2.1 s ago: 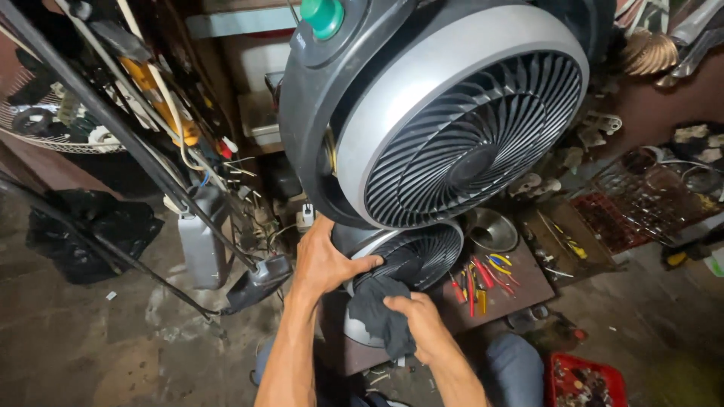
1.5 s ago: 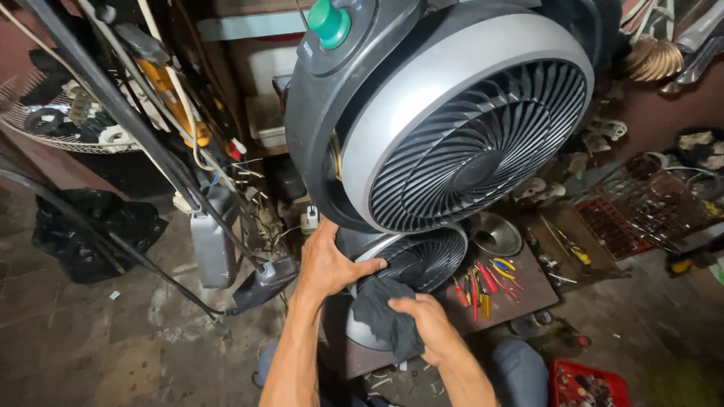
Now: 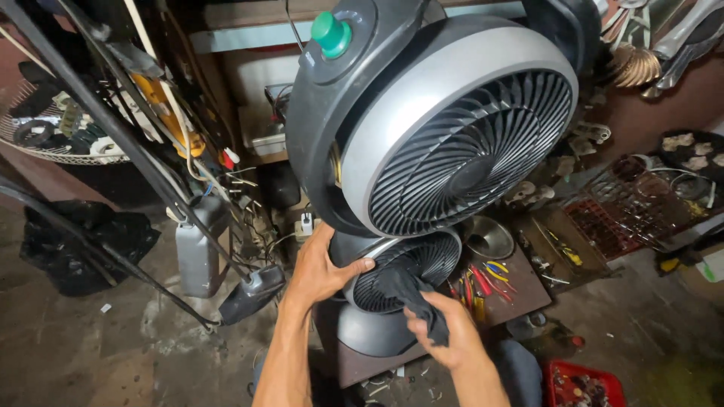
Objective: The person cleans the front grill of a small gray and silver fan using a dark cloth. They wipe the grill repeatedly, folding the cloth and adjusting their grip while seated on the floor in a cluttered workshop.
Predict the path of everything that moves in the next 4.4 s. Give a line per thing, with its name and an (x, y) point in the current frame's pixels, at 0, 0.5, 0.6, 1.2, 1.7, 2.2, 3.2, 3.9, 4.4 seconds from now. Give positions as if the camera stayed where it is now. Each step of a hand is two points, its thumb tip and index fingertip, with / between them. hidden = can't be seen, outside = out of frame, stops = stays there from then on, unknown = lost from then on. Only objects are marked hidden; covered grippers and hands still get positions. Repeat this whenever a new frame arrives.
dark gray cloth: (416, 303) (395, 299) (406, 295) (404, 291) (389, 363) (360, 327) (361, 344) (367, 349) (397, 373)
left hand: (372, 259)/(352, 210) (370, 258)/(349, 214) (370, 259)/(352, 219) (370, 257)/(352, 215) (373, 256)/(351, 206) (373, 260)/(349, 214) (372, 258)/(350, 212) (371, 258)/(348, 212) (373, 328)/(372, 323)
right hand: (423, 292)/(413, 302) (404, 291)/(391, 297) (418, 290)/(405, 297) (420, 287)/(391, 289) (400, 353)/(395, 354) (370, 313)/(372, 315) (368, 348)/(373, 348) (377, 346)/(373, 340) (410, 373)/(406, 351)

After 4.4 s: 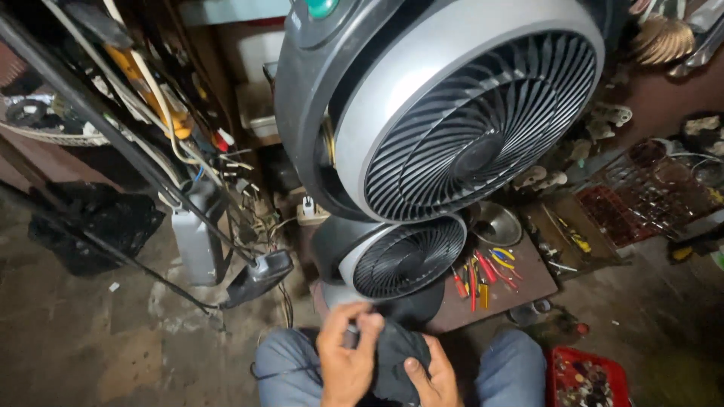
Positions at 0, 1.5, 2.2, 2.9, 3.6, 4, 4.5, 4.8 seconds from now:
dark gray cloth: (397, 360) outside (391, 404) (412, 369) (417, 401) (410, 396) (395, 395) (399, 385)
small green-handled tool: hidden hidden (470, 321) (454, 355) (433, 402) outside (425, 404) (421, 403)
left hand: (373, 315)/(372, 310) outside (425, 364)/(424, 360) (397, 340)/(388, 324) (396, 368)/(407, 364) (401, 364)/(409, 351) (371, 356)/(375, 361) (378, 358)/(396, 335)
right hand: (410, 360)/(407, 336) outside/(439, 393) (475, 336)/(463, 325) (432, 372)/(459, 389) (423, 390)/(410, 349) outside/(419, 380) (402, 383)/(409, 386) (399, 380)/(395, 370)

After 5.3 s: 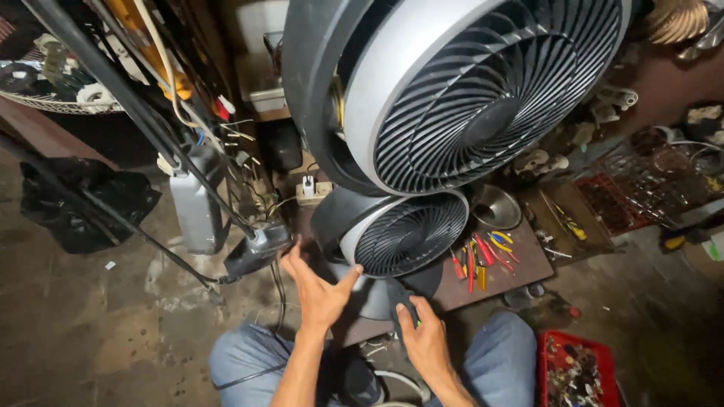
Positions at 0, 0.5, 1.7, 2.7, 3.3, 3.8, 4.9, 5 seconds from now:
dark gray cloth: (399, 308) (393, 294) (400, 305) (408, 305) (400, 287) (410, 297) (429, 299) (424, 293)
left hand: (359, 268)/(300, 241) (382, 285)/(350, 245) (383, 280)/(371, 266) (383, 280)/(371, 263) (386, 278)/(369, 267) (386, 278)/(370, 268) (390, 274)/(370, 272) (390, 275)/(369, 274)
right hand: (400, 309)/(407, 302) (396, 301)/(403, 290) (399, 314)/(403, 305) (412, 309)/(414, 302) (403, 297)/(404, 289) (415, 305)/(418, 295) (434, 316)/(435, 305) (429, 306)/(431, 295)

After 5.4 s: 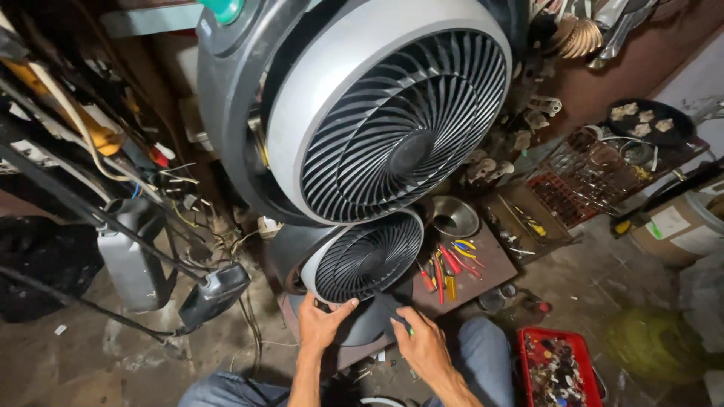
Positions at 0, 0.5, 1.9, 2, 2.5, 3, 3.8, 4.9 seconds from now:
dark gray cloth: (390, 312) (385, 300) (406, 293) (406, 290) (399, 292) (412, 286) (403, 282) (425, 269)
right hand: (395, 324)/(396, 313) (389, 311)/(390, 299) (414, 311)/(413, 295) (414, 309)/(412, 292) (405, 308)/(402, 291) (419, 301)/(418, 286) (411, 302)/(407, 284) (433, 286)/(430, 270)

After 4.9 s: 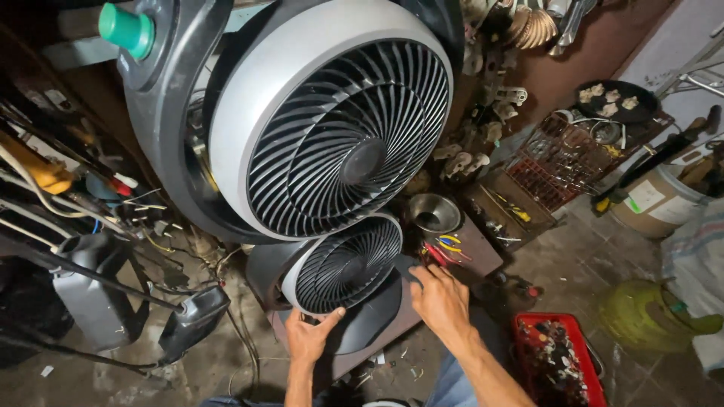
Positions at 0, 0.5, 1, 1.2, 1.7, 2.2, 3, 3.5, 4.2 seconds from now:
dark gray cloth: (407, 269) (406, 274) (402, 274) (409, 258) (398, 268) (409, 255) (407, 248) (405, 245) (398, 247)
small green-handled tool: hidden hidden hidden hidden (409, 274) (413, 267) (420, 254) (420, 249) (414, 257)
right hand: (416, 285)/(412, 269) (418, 295)/(414, 279) (418, 292)/(410, 278) (424, 278)/(416, 265) (409, 280)/(402, 275) (424, 274)/(416, 261) (419, 266)/(412, 255) (420, 260)/(412, 248) (412, 271)/(404, 252)

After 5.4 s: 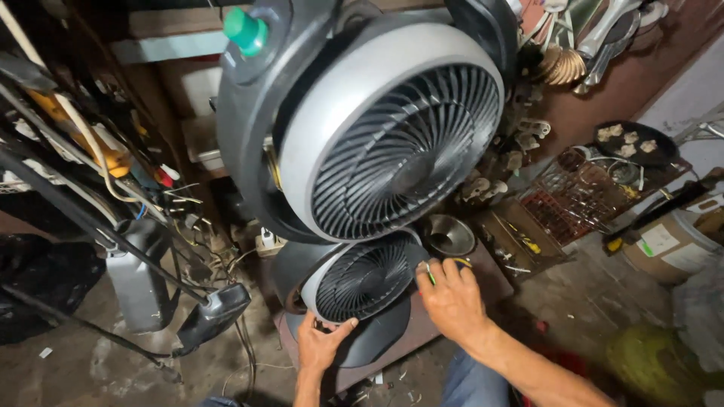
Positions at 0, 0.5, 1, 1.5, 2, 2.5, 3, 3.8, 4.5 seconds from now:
dark gray cloth: (416, 258) (415, 249) (417, 265) (422, 283) (395, 267) (396, 267) (374, 261) (364, 259) (359, 264)
small green-handled tool: (430, 275) (432, 263) (446, 274) (435, 277) (424, 279) (424, 278) (401, 276) hidden hidden
right hand: (431, 276)/(425, 266) (431, 261)/(423, 254) (423, 268)/(427, 258) (423, 275)/(423, 276) (401, 272)/(405, 266) (402, 270)/(406, 260) (390, 273)/(383, 260) (382, 272)/(375, 258) (370, 280)/(366, 263)

